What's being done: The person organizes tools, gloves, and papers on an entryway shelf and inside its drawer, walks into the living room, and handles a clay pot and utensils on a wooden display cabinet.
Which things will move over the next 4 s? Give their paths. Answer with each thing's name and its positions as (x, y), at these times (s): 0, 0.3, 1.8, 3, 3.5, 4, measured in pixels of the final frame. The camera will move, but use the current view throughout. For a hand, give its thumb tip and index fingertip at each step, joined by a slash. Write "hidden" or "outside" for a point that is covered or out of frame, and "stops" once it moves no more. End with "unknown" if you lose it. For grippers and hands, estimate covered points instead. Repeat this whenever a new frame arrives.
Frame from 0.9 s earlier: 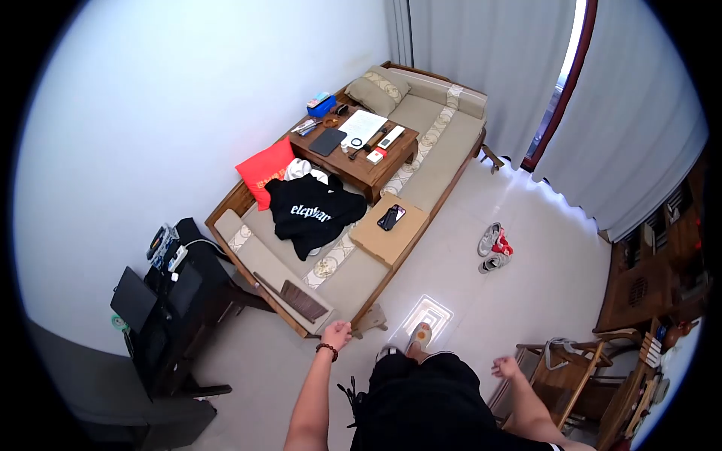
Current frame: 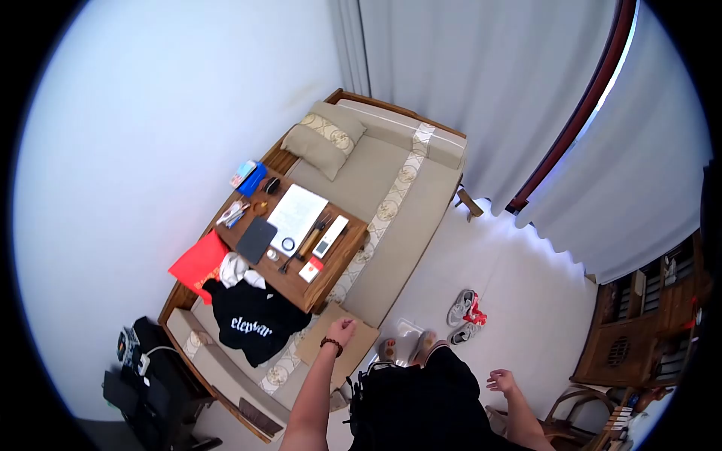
left hand: (355, 318)/(354, 320) (374, 288)/(369, 290) (552, 121)/(549, 115) (656, 185)/(659, 179) (672, 261)/(672, 261) (671, 274)/(670, 273)
right hand: (490, 371)/(489, 371) (501, 329)/(499, 330) (603, 158)/(604, 156) (666, 232)/(667, 233) (672, 300)/(673, 301) (670, 309)/(670, 309)

